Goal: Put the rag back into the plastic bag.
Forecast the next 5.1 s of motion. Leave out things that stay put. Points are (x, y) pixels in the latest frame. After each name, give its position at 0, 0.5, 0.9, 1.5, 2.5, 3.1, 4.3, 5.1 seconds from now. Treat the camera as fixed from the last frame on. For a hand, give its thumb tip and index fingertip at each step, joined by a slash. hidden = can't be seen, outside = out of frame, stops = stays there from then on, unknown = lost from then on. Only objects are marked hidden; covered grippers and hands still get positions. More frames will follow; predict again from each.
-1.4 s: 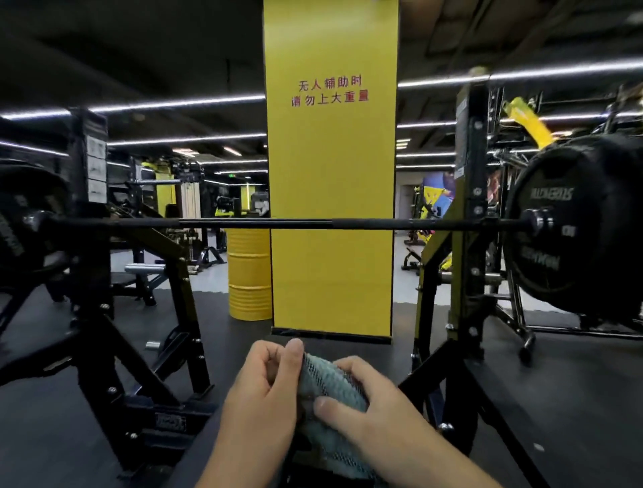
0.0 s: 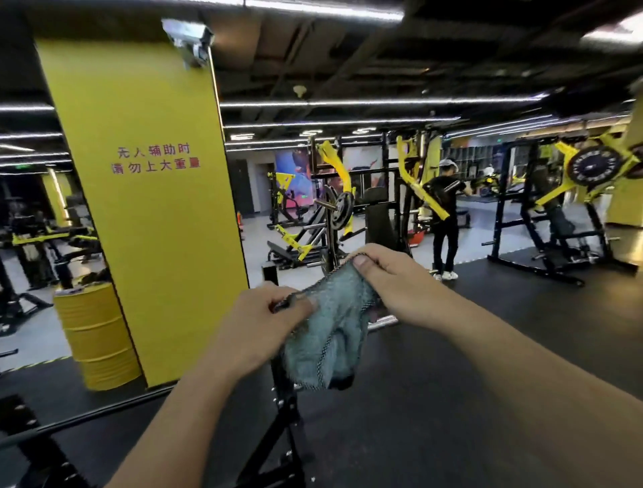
blue-green knitted rag: (328, 328) outside outside hidden hidden hidden hidden hidden
left hand: (317, 298)/(297, 322) outside/(626, 240) outside unknown
right hand: (354, 256)/(349, 275) outside outside unknown

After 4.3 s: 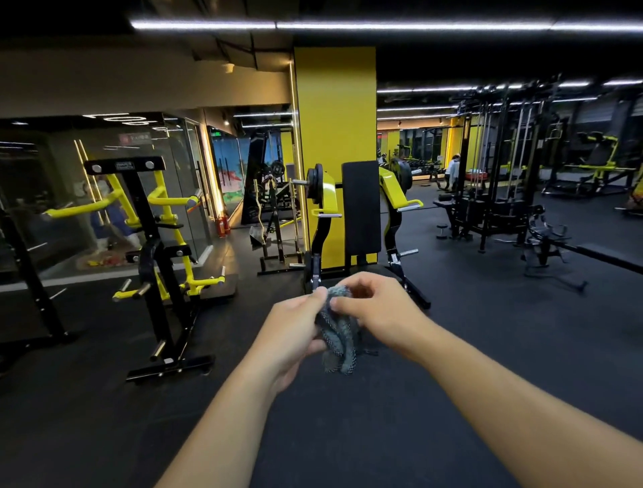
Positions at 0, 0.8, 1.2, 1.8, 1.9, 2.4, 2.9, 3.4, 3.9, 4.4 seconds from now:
blue-green knitted rag: (339, 330) (388, 273) (365, 243) (343, 222) (342, 221) (318, 213) (282, 216) (272, 220) (275, 229) (270, 253)
left hand: (322, 290)/(342, 297) (374, 262)/(387, 257) (351, 233)/(358, 233) (338, 220)/(338, 217) (335, 218)/(337, 216) (312, 209)/(313, 209) (276, 211)/(277, 212) (265, 216)/(268, 217) (268, 226)/(271, 227) (264, 251)/(266, 252)
right hand: (331, 304)/(332, 295) (399, 272)/(403, 267) (373, 234)/(372, 234) (350, 211)/(349, 211) (348, 211)/(347, 212) (322, 204)/(321, 205) (285, 211)/(285, 211) (276, 216)/(275, 216) (278, 227)/(278, 225) (274, 250)/(274, 249)

